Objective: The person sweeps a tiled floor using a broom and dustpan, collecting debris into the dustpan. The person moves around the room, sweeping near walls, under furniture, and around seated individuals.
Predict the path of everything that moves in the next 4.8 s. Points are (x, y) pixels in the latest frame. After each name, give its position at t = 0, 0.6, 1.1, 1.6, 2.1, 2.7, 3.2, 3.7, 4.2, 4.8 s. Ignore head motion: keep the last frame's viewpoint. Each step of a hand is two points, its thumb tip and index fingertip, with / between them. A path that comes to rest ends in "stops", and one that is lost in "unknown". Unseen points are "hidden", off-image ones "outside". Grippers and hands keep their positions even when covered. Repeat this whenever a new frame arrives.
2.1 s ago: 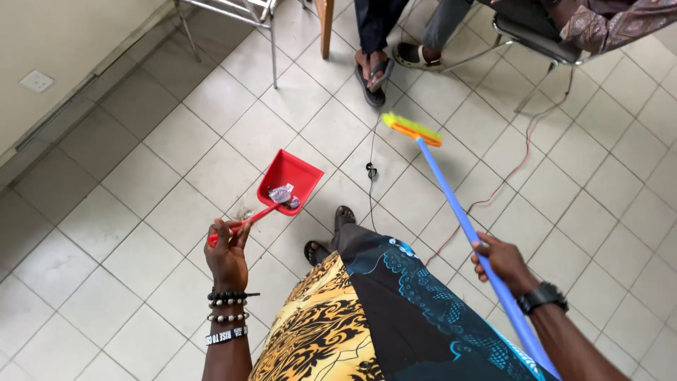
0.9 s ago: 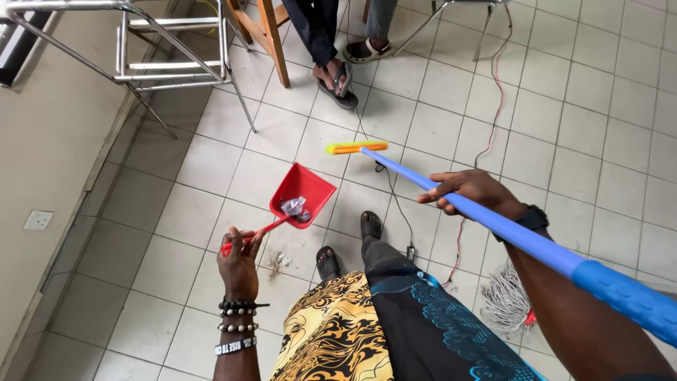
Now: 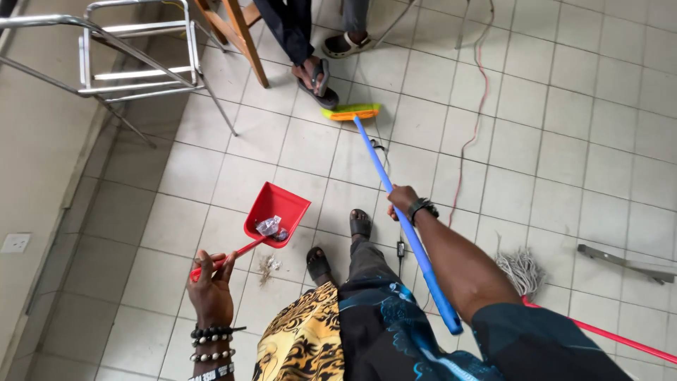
blue-handled broom with yellow bristles: (385, 180) (386, 242) (383, 259) (379, 283) (377, 301) (377, 308) (365, 278) (356, 357) (271, 290) (209, 208)
red long-handled dustpan: (276, 216) (292, 223) (283, 260) (282, 338) (278, 356) (283, 341) (283, 339) (247, 343) (125, 292) (58, 266)
black power cable with adapter: (379, 149) (369, 200) (372, 246) (372, 287) (362, 330) (380, 307) (373, 184) stops
left hand: (200, 258)/(219, 260) (211, 250)/(228, 257) (211, 275)/(217, 292) (184, 352)/(194, 371) outside/(197, 380) (179, 377)/(202, 372) outside (116, 372)/(138, 380) (34, 317)/(59, 320) outside
right hand: (391, 199)/(390, 191) (397, 270)/(393, 273) (403, 310)/(407, 293) (402, 324)/(406, 313) (416, 361)/(414, 339) (392, 357)/(397, 336) (389, 335)/(381, 314) outside (280, 353)/(290, 337) (233, 263)/(236, 264)

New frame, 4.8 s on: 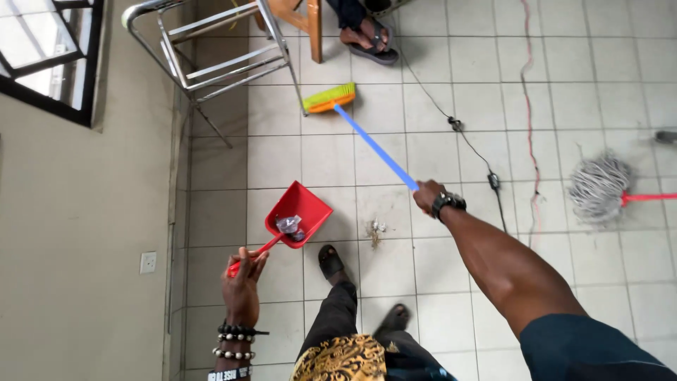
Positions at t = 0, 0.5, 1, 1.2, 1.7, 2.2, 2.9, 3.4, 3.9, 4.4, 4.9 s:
blue-handled broom with yellow bristles: (376, 148) (423, 282) (429, 299) (439, 261) (417, 246) (374, 323) (380, 375) (362, 335) (306, 316) (322, 335) (287, 318)
red long-handled dustpan: (297, 215) (302, 253) (337, 234) (337, 214) (336, 184) (331, 208) (323, 244) (326, 221) (320, 222) (321, 221) (319, 226)
small pile of dirt and paper scraps: (376, 231) (376, 231) (376, 231) (376, 231) (376, 231) (376, 231) (376, 231) (376, 231) (351, 223) (327, 216) (322, 214)
left hand: (241, 253)/(253, 257) (243, 253)/(252, 260) (277, 210)/(283, 216) (297, 179)/(295, 193) (303, 164)/(296, 181) (307, 192)/(297, 204) (312, 209)/(300, 220) (325, 188)/(314, 197) (331, 187)/(323, 194) (320, 190)/(311, 198) (323, 193)/(317, 200)
right hand: (420, 190)/(416, 193) (466, 368)/(466, 352) outside/(434, 378) (434, 305)/(437, 294) (402, 285)/(408, 280) outside outside outside outside outside outside

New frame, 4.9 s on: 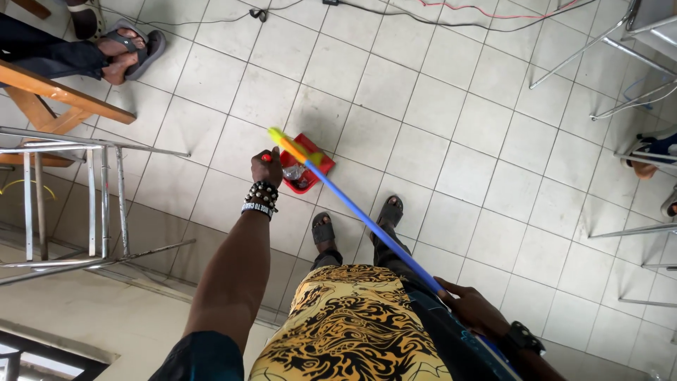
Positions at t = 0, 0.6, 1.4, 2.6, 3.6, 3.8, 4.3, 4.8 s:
blue-handled broom with yellow bristles: (372, 225) (378, 189) (393, 192) (373, 214) (381, 201) (378, 171) (355, 220) (380, 208)
red long-handled dustpan: (305, 169) (301, 166) (299, 169) (292, 168) (290, 179) (283, 179) (281, 179) (280, 188)
small pile of dirt and paper scraps: (301, 175) (297, 180) (294, 184) (292, 183) (291, 194) (284, 194) (283, 192) (283, 201)
left hand: (276, 152)/(280, 161) (271, 156)/(274, 166) (256, 160)/(264, 174) (248, 164)/(255, 175) (227, 182)/(241, 190) (225, 186)/(238, 192) (222, 173)/(234, 183) (226, 193)/(239, 202)
right hand: (441, 288)/(436, 283) (436, 252)/(433, 240) (447, 252)/(448, 242) (448, 269)/(445, 261) (467, 260)/(461, 249) (440, 227)/(437, 214) (440, 269)/(436, 261) (443, 257)/(441, 248)

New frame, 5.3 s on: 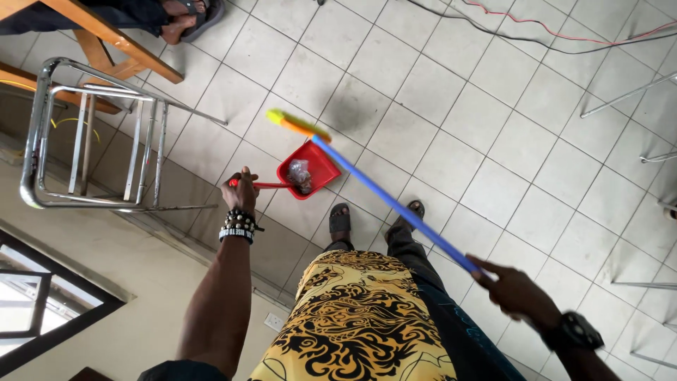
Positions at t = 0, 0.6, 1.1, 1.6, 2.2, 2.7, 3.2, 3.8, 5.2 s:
blue-handled broom with yellow bristles: (394, 204) (371, 224) (397, 207) (385, 193) (348, 115) (328, 87) (257, 100) (238, 120) (270, 134)
red long-handled dustpan: (308, 171) (302, 177) (299, 183) (285, 183) (244, 177) (252, 155) (263, 164) (267, 173) (265, 207)
small pile of dirt and paper scraps: (304, 186) (299, 189) (295, 197) (283, 195) (253, 188) (263, 162) (275, 168) (279, 178) (276, 209)
left hand: (244, 169)/(255, 177) (242, 173)/(253, 184) (237, 185)/(250, 194) (229, 188)/(240, 197) (206, 198)/(226, 203) (231, 191)/(246, 192) (269, 197)/(280, 200) (293, 191)/(295, 194) (290, 234)/(304, 230)
right hand: (474, 273)/(469, 262) (450, 281)/(445, 275) (463, 270)/(460, 261) (484, 242)/(477, 228) (439, 134)/(441, 130) (433, 61)/(433, 63) (282, 97)/(280, 98) (281, 122)/(283, 121) (339, 127)/(324, 119)

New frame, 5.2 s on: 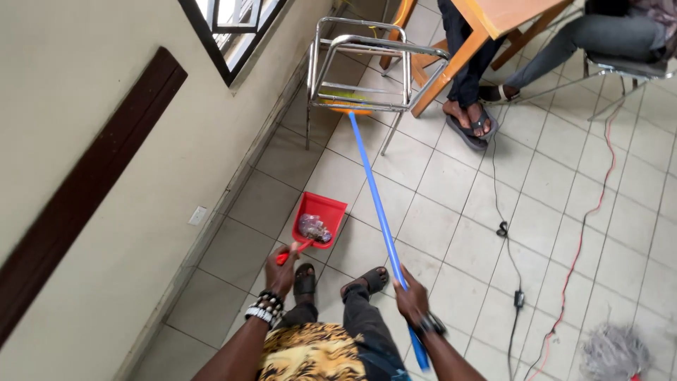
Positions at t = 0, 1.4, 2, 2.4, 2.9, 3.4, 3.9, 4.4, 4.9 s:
blue-handled broom with yellow bristles: (382, 217) (376, 276) (362, 272) (366, 289) (367, 266) (388, 199) (386, 184) (418, 210) (381, 256)
red long-handled dustpan: (318, 221) (283, 242) (277, 251) (273, 252) (271, 255) (279, 250) (284, 260) (287, 273) (279, 282)
small pile of dirt and paper scraps: (317, 232) (282, 252) (274, 263) (271, 262) (267, 265) (276, 263) (286, 271) (290, 285) (277, 295)
left hand: (294, 248)/(298, 260) (279, 263)/(277, 272) (268, 275)/(267, 283) (264, 273)/(263, 281) (258, 280)/(258, 283) (261, 274)/(260, 277) (271, 289)/(270, 298) (271, 302)/(270, 310) (263, 303)/(259, 306)
right hand: (396, 283)/(401, 266) outside/(438, 371) (402, 369)/(407, 344) outside/(438, 376) (441, 367)/(446, 348) (416, 247)/(419, 236) (424, 229)/(421, 216) (456, 267)/(452, 252) (395, 313)/(399, 295)

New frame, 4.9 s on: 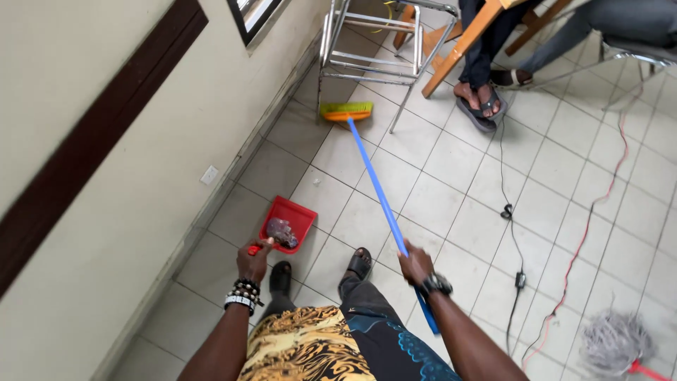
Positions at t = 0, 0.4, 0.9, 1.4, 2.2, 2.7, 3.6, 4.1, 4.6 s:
blue-handled broom with yellow bristles: (385, 205) (363, 264) (310, 228) (292, 208) (269, 136) (282, 149) (283, 205) (328, 237) (355, 261)
red long-handled dustpan: (287, 225) (271, 226) (264, 228) (261, 228) (256, 231) (252, 229) (257, 237) (245, 245) (252, 235)
small pile of dirt and paper scraps: (285, 237) (267, 236) (261, 240) (257, 240) (257, 237) (248, 235) (254, 247) (241, 254) (250, 247)
left hand: (271, 243)/(267, 246) (265, 252)/(261, 253) (256, 256)/(254, 253) (258, 259)/(257, 257) (252, 263)/(255, 263) (250, 260)/(250, 259) (244, 256)/(246, 265) (228, 259)/(231, 270) (232, 245)/(233, 254)
right hand: (396, 256)/(400, 243) (392, 367)/(401, 352) (326, 301)/(336, 280) (306, 244)/(307, 233) (254, 167)/(255, 174) (266, 197)/(271, 202) (286, 254)/(299, 236) (371, 327)/(374, 305) (383, 358)/(392, 339)

